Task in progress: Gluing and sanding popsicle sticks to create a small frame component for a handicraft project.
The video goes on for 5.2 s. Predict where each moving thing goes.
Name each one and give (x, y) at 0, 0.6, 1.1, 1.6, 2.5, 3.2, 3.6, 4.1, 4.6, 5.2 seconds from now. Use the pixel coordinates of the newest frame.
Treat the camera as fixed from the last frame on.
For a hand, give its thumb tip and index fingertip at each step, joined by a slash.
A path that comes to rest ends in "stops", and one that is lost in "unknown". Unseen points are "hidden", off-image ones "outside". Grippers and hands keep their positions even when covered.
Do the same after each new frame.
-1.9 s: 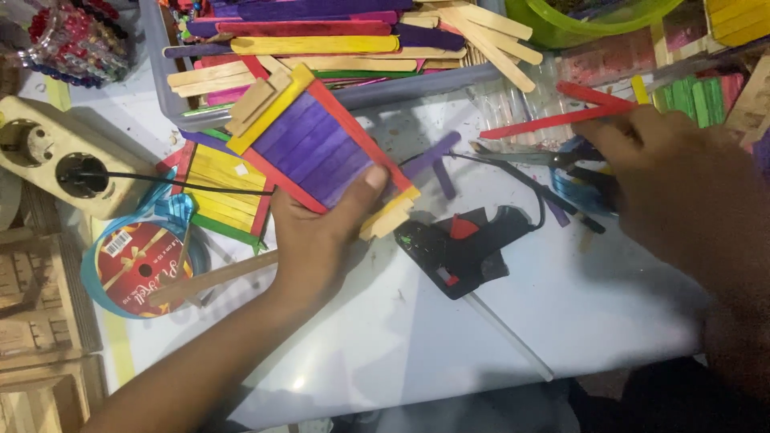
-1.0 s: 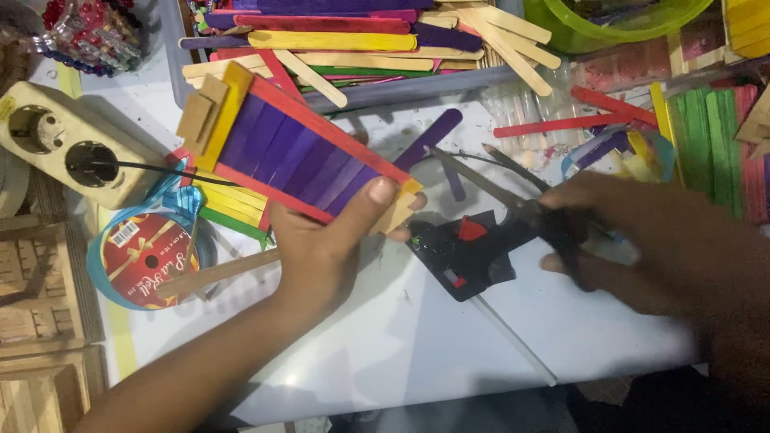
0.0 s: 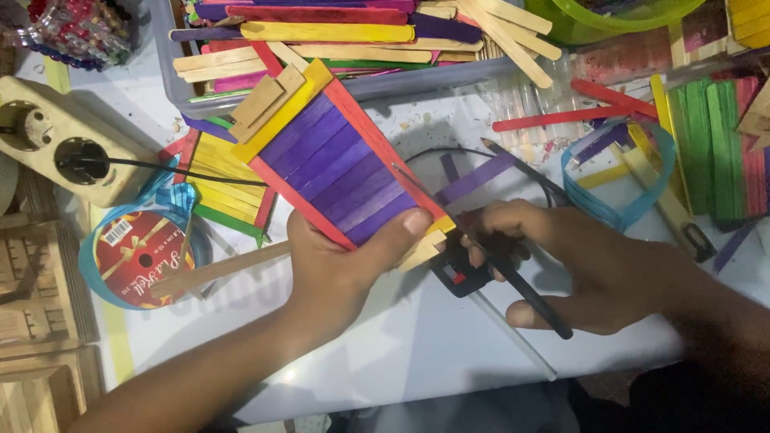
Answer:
purple popsicle-stick panel with red and yellow border: (332, 167) (332, 176) (335, 176) (334, 179) (333, 179) (337, 178) (332, 181) (335, 157) (353, 149) (349, 169)
black-handled scissors: (485, 253) (487, 260) (491, 266) (488, 267) (481, 258) (482, 261) (495, 262) (580, 150) (593, 153) (593, 153)
black hot glue gun: (463, 259) (463, 259) (463, 259) (463, 259) (463, 259) (463, 259) (463, 259) (463, 259) (476, 249) (477, 187)
purple popsicle stick piece: (474, 179) (481, 185) (490, 191) (493, 190) (488, 191) (489, 192) (477, 166) (463, 135) (451, 107) (451, 107)
left hand: (419, 211)/(409, 206) (422, 219)/(410, 215) (427, 224)/(420, 208) (426, 227)/(419, 217) (426, 225)/(412, 219) (430, 226)/(424, 219) (423, 226)/(410, 218) (413, 197)/(417, 179) (416, 212)/(431, 193) (410, 241)/(431, 219)
right hand: (513, 317)/(470, 234) (510, 327)/(469, 252) (511, 332)/(468, 251) (508, 332)/(475, 252) (492, 325)/(475, 241) (489, 326)/(476, 248) (499, 324)/(490, 251) (621, 191)/(614, 174) (509, 265)/(482, 223) (518, 164)/(494, 144)

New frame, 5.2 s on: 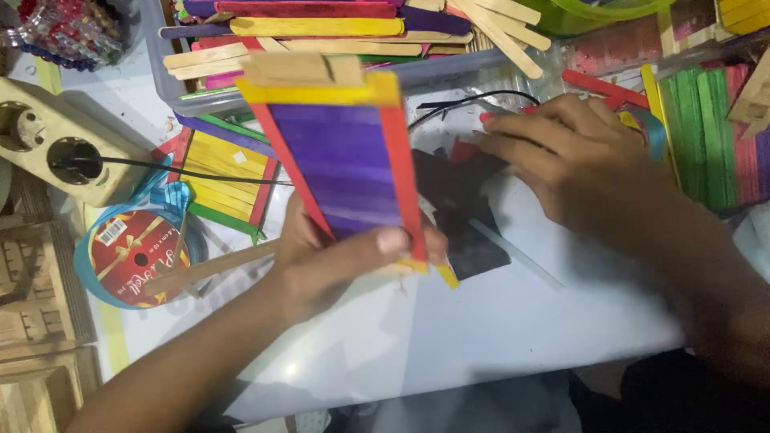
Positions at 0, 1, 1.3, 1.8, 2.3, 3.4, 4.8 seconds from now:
purple popsicle-stick panel with red and yellow border: (338, 162) (383, 148) (389, 169) (438, 204) (456, 216) (451, 212) (466, 230)
black hot glue gun: (467, 178) (506, 136) stops
green sandpaper piece: (474, 247) (482, 219) (498, 246) (483, 278) (484, 241) (468, 269) (491, 236)
left hand: (399, 232)/(421, 211) (421, 213)/(430, 195) (427, 239)/(434, 209) (457, 273)/(466, 201) (461, 285)/(479, 200) (455, 279)/(471, 200) (463, 296)/(478, 213)
right hand: (511, 156)/(485, 138) (498, 241)/(492, 246) (531, 249)/(517, 251) (481, 270)/(484, 281) (501, 267)/(495, 264) (503, 260)/(472, 273) (523, 265)/(494, 249)

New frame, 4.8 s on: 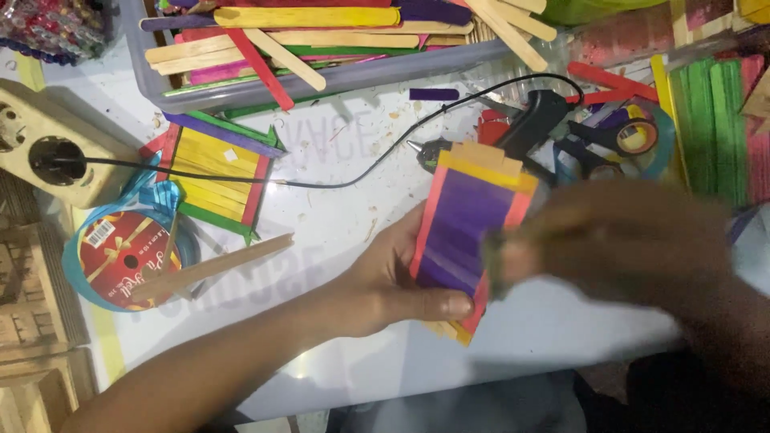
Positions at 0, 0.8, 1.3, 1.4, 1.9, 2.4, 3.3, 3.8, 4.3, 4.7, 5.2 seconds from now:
purple popsicle-stick panel with red and yellow border: (467, 233) (442, 203) (475, 243) (488, 272) (447, 207) (449, 209) (470, 237) (454, 254) (434, 227) (438, 232) (429, 217)
green sandpaper piece: (496, 262) (639, 117) (554, 225) (555, 153) (469, 285) (469, 288) (617, 236) (572, 219) (558, 240) (547, 232) (585, 197)
left hand: (464, 304)/(480, 214) (454, 275)/(457, 182) (462, 317)/(488, 216) (470, 345)/(507, 233) (456, 289)/(472, 193) (453, 281)/(461, 184) (466, 287)/(460, 248) (448, 262)/(443, 242) (428, 229)/(415, 211) (442, 237)/(424, 232) (417, 215)/(412, 199)
right hand: (527, 271)/(497, 256) (664, 118)/(665, 122) (502, 262)/(482, 276) (564, 141)/(571, 160) (485, 278)/(480, 281) (489, 276)/(483, 290) (624, 215)/(632, 197) (549, 207)/(555, 202) (536, 216)/(534, 200) (516, 217)/(510, 202) (596, 135)/(588, 151)

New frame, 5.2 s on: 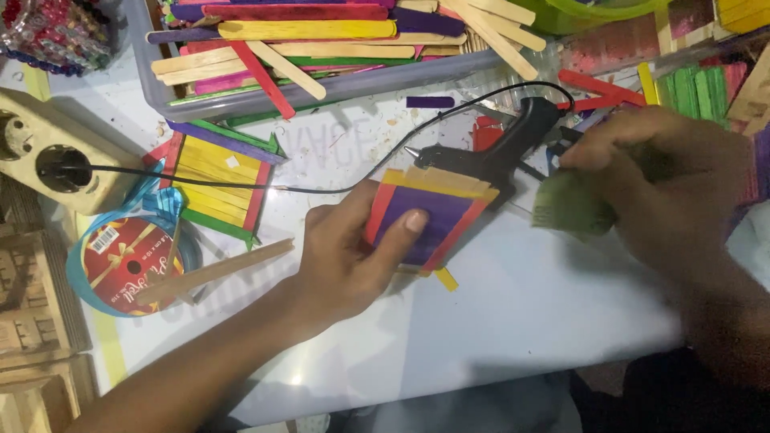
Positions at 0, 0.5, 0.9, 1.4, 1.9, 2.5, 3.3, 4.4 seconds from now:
purple popsicle-stick panel with red and yellow border: (426, 223) (430, 219) (444, 235) (452, 243) (441, 228) (443, 238) (433, 218) (449, 242)
green sandpaper piece: (575, 202) (529, 169) (516, 194) (528, 210) (531, 193) (513, 175) (496, 239) (638, 155)
left hand: (414, 220)/(409, 205) (412, 227)/(416, 193) (426, 240)/(435, 228) (436, 250)/(446, 242) (422, 234)/(428, 221) (436, 297)/(432, 192) (397, 200)/(424, 162) (414, 217)/(442, 182)
right hand: (583, 143)/(577, 158) (545, 170)/(538, 157) (518, 202)/(512, 204) (524, 214)/(524, 226) (521, 205)/(521, 189) (505, 205)/(517, 182) (510, 266)/(519, 251) (677, 164)/(668, 154)

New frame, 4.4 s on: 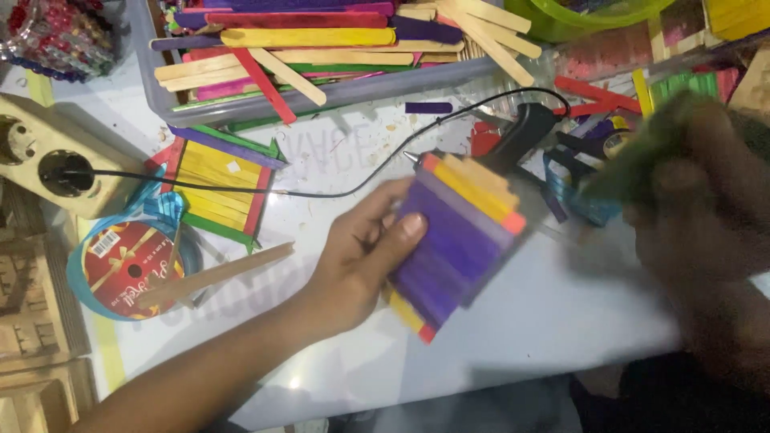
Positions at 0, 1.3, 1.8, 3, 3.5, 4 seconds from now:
purple popsicle-stick panel with red and yellow border: (451, 243) (444, 250) (427, 236) (426, 245) (421, 244) (430, 233)
green sandpaper piece: (638, 156) (531, 210) (417, 296) (491, 175) (448, 255) (563, 137)
left hand: (416, 219)/(443, 184) (433, 235)/(463, 196) (435, 229)/(445, 193) (424, 213)/(445, 183) (421, 209)/(439, 179) (414, 205)/(417, 158)
right hand: (676, 165)/(667, 156) (511, 210)/(529, 217) (448, 299)/(425, 271) (632, 102)/(553, 115) (476, 246)/(434, 249) (563, 133)/(584, 117)

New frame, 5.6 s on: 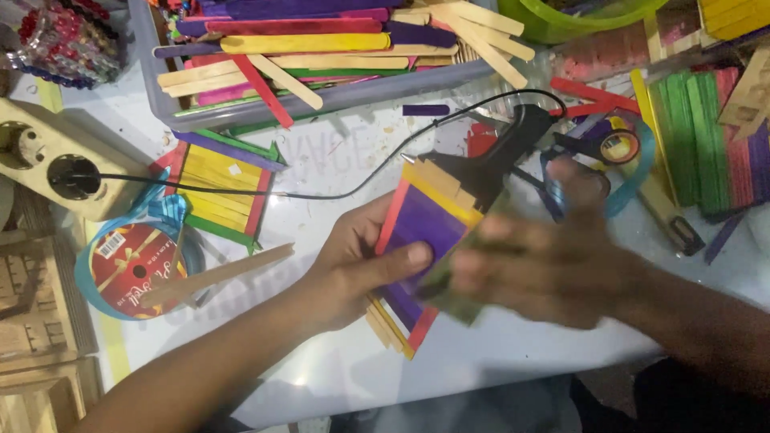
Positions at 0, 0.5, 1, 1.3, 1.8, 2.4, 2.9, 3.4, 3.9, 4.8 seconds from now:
purple popsicle-stick panel with red and yellow border: (421, 253) (420, 253) (391, 224) (379, 211) (447, 230) (451, 228) (469, 283) (376, 173) (356, 158) (404, 206)
green sandpaper piece: (460, 277) (458, 298) (509, 211) (467, 254) stops
left hand: (423, 251)/(448, 209) (420, 253)/(447, 214) (398, 226)/(416, 184) (382, 202)/(418, 174) (411, 255)/(413, 191) (411, 210)/(415, 186) (467, 331)/(489, 240) (376, 186)/(404, 158) (359, 170)/(369, 141) (390, 214)/(382, 180)
right hand: (542, 213)/(520, 241) (492, 283)/(464, 251) (543, 227)/(525, 213) (463, 303)/(449, 229) (530, 176)/(516, 187) (525, 245)/(508, 172) (483, 269)/(505, 213) (505, 175)/(506, 151) (524, 167)/(486, 167) (529, 166)/(500, 157)

